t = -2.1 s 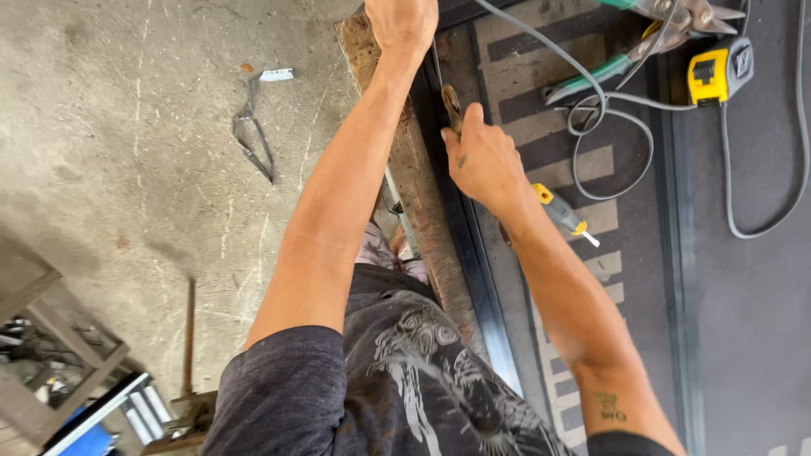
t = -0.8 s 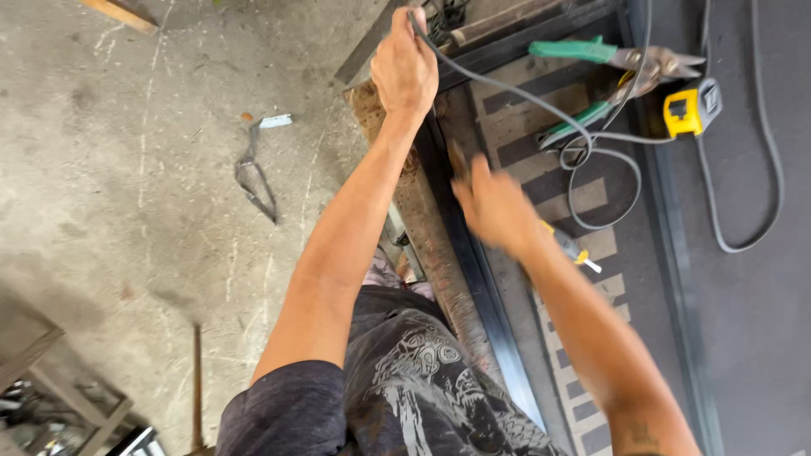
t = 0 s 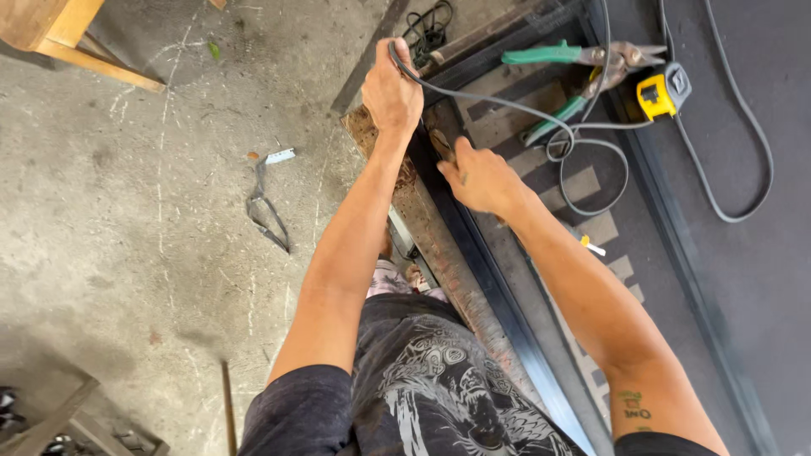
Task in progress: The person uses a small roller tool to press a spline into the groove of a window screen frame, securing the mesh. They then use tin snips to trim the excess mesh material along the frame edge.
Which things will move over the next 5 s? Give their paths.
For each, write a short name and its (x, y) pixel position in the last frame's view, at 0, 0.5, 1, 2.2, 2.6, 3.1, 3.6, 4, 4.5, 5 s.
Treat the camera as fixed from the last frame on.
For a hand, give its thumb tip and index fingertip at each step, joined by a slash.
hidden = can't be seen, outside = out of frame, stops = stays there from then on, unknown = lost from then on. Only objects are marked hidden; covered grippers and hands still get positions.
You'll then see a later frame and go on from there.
wooden-handled spline roller: (466, 180) (574, 333) (577, 324) (577, 324) (577, 324) (577, 324) (577, 324) (577, 324) (577, 324) hidden
gray rubber spline cord: (563, 137) (559, 150) (559, 150) (559, 150) (576, 130) (575, 176) outside (615, 8) outside outside
left hand: (405, 49)/(403, 55) (454, 181)/(481, 158) (514, 284)/(506, 276) (450, 155)/(453, 148) (380, 45)/(382, 45) outside outside outside outside outside
right hand: (447, 173)/(467, 164) (561, 321)/(584, 301) (540, 365)/(554, 362) (502, 256)/(518, 255) (585, 116)/(618, 135) (658, 148)/(667, 157) outside outside (427, 4)/(456, 35) (579, 87)/(592, 105)

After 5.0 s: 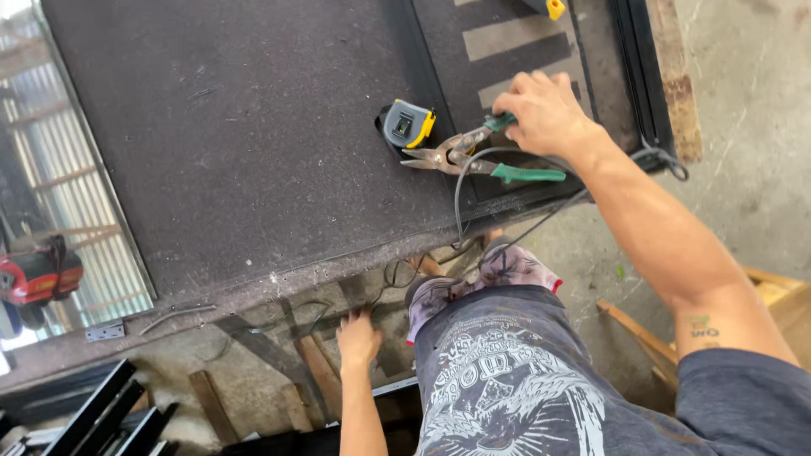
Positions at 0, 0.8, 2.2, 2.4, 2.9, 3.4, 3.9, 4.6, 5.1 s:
gray rubber spline cord: (488, 247) (632, 253) (650, 159) stops
green-handled tin snips: (471, 152) (800, 78) (535, 229) (570, 264) (521, 285) (521, 282) (507, 273) (497, 266) (489, 249)
yellow and gray tape measure: (407, 125) (420, 127) (264, 177) stops
left hand: (380, 326)/(372, 305) (572, 288)/(581, 274) (541, 247)/(540, 216) (514, 269)/(518, 242) (447, 224)/(453, 204) (443, 226)/(449, 211) (442, 222)/(447, 209) (438, 221)/(443, 208) (441, 216)/(448, 201)
right hand: (512, 128)/(497, 109) (782, 142)/outside (543, 327)/(525, 255) (564, 336)/(564, 282) (563, 355)/(545, 295) (551, 342)/(535, 292) (525, 331)/(519, 288) (504, 322)/(509, 288) (506, 303)/(504, 271)

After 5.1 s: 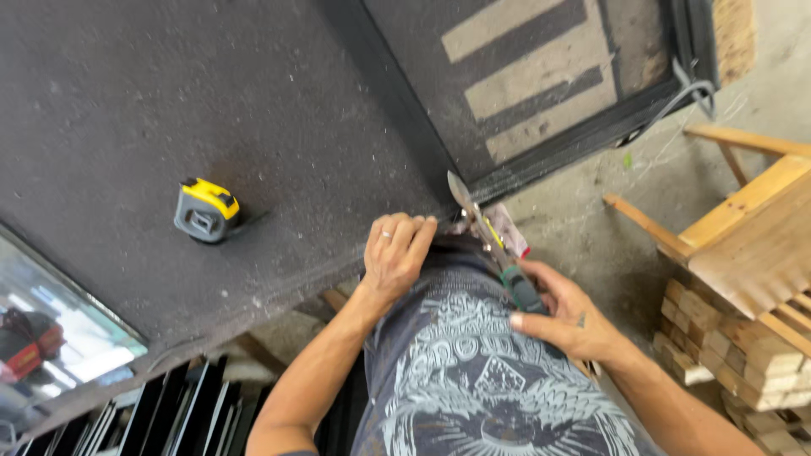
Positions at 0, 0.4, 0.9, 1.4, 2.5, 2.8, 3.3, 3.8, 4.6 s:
green-handled tin snips: (489, 238) (483, 233) (473, 223) (465, 206) (448, 177) (444, 162) (444, 160) (427, 148) (414, 124)
right hand: (515, 323)/(509, 270) (509, 312)/(503, 264) (502, 301)/(500, 251) (495, 288)/(494, 237) (474, 259)/(475, 205) (467, 249)/(471, 197) (458, 238)/(458, 185) (447, 220)/(452, 170) (433, 197)/(434, 151)

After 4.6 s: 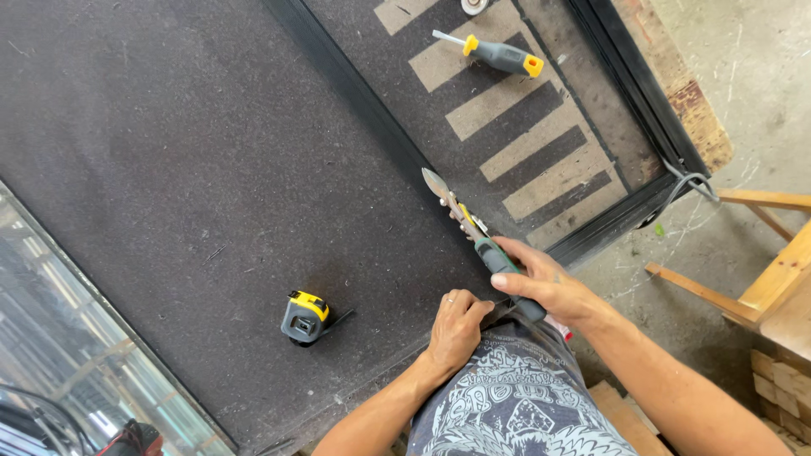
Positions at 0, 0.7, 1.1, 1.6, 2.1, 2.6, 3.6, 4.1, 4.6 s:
green-handled tin snips: (471, 228) (458, 211) (448, 199) (446, 195) (445, 194) (447, 198) (433, 184) (421, 173) (407, 156)
left hand: (480, 314)/(489, 306) (478, 315)/(490, 308) (477, 314)/(490, 306) (477, 313)/(490, 305) (476, 314)/(490, 307) (487, 314)/(491, 311) (483, 285)/(476, 256) (481, 287)/(480, 251) (481, 286)/(482, 245)
right hand: (496, 283)/(488, 246) (480, 263)/(472, 230) (470, 242)/(461, 217) (466, 243)/(460, 210) (466, 247)/(460, 211) (470, 255)/(478, 227) (451, 254)/(453, 242) (439, 232)/(442, 221) (421, 213)/(424, 202)

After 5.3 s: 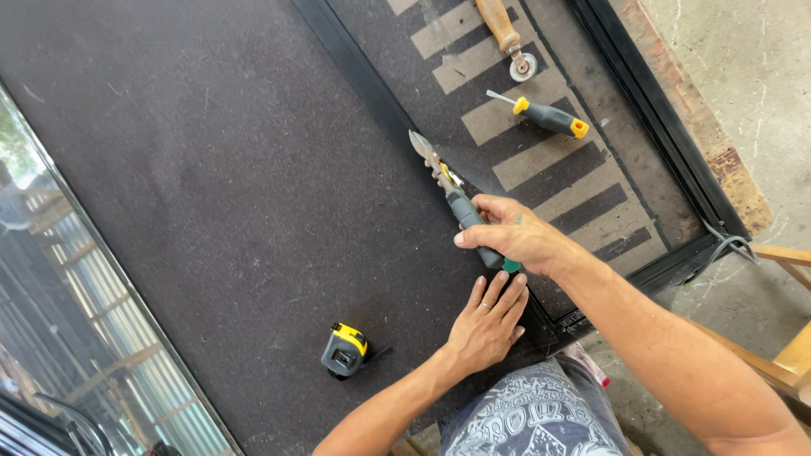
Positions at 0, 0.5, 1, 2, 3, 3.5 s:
green-handled tin snips: (451, 187) (445, 177) (442, 170) (424, 152) (415, 138) (408, 119)
right hand: (460, 240)/(464, 231) (451, 239)/(453, 233) (454, 219)/(454, 211) (429, 193)/(429, 185) (421, 181)/(424, 174) (412, 156)/(419, 152)

